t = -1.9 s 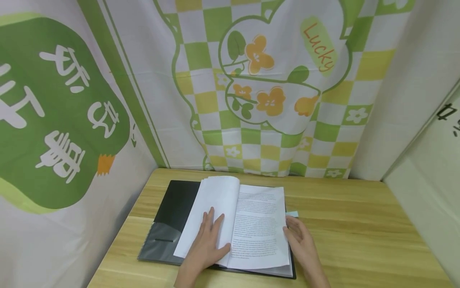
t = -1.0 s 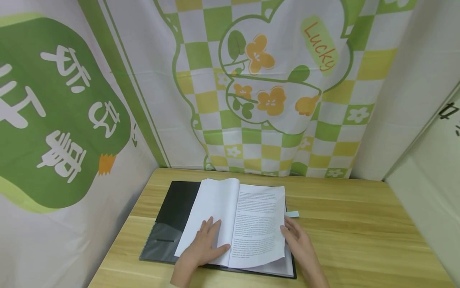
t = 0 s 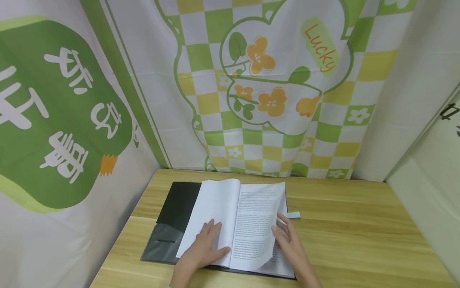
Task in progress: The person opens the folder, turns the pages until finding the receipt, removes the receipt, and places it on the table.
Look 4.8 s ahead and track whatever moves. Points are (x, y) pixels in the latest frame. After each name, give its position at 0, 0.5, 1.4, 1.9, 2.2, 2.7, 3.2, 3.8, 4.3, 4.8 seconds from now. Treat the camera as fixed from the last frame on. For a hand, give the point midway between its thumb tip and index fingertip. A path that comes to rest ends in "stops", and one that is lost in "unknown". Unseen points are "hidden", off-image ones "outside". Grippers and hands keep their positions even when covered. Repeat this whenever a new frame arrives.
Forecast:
white printed page: (257, 225) (254, 224) (248, 221) (244, 217) (242, 216) (241, 216) (241, 216) (243, 215) (244, 213) (224, 209)
left hand: (228, 234) (228, 234) (234, 230) (231, 231) (232, 230) (229, 229) (223, 221) (236, 225) (247, 242) (245, 233)
right hand: (277, 218) (270, 218) (257, 225) (255, 226) (254, 227) (258, 226) (262, 226) (266, 228) (269, 227) (281, 223)

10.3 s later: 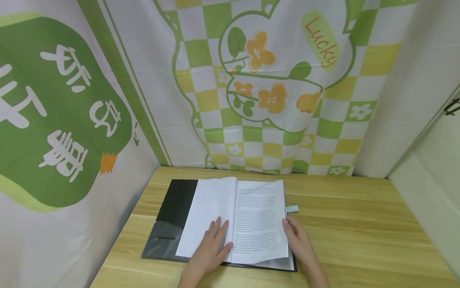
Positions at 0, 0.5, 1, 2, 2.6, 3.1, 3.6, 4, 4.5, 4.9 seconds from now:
white printed page: (259, 222) (259, 220) (256, 219) (253, 214) (249, 214) (252, 213) (250, 214) (239, 214) (232, 213) (232, 211)
right hand: (286, 216) (282, 221) (277, 214) (258, 217) (257, 221) (261, 225) (266, 224) stops

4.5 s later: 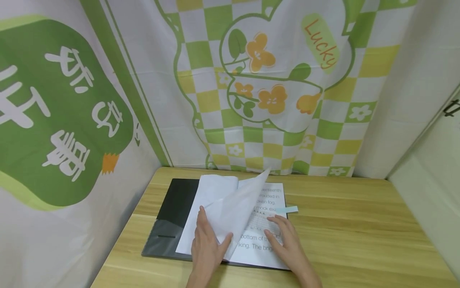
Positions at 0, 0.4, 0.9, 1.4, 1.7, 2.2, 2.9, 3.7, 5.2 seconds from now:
white printed page: (233, 213) (233, 211) (233, 207) (232, 206) (219, 206) (209, 216) stops
left hand: (220, 220) (225, 218) (235, 226) (248, 233) (243, 231) (237, 231) stops
right hand: (269, 224) (270, 224) (273, 223) (277, 221) (280, 221) (281, 221) (283, 214) (279, 219) (278, 221)

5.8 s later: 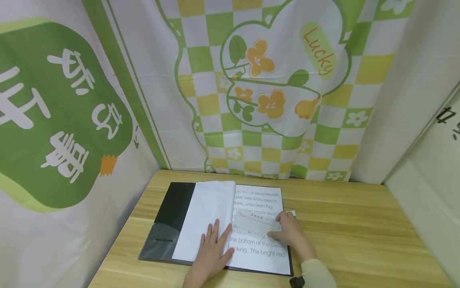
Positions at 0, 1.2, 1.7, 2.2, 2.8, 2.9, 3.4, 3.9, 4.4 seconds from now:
paper receipt: (257, 226) (256, 223) (261, 223) (264, 223) (272, 224) (275, 225) (284, 226) (297, 229) (315, 238)
right hand: (275, 226) (273, 222) (279, 217) (283, 218) (293, 220) (295, 221) (306, 223) (322, 227) (340, 232)

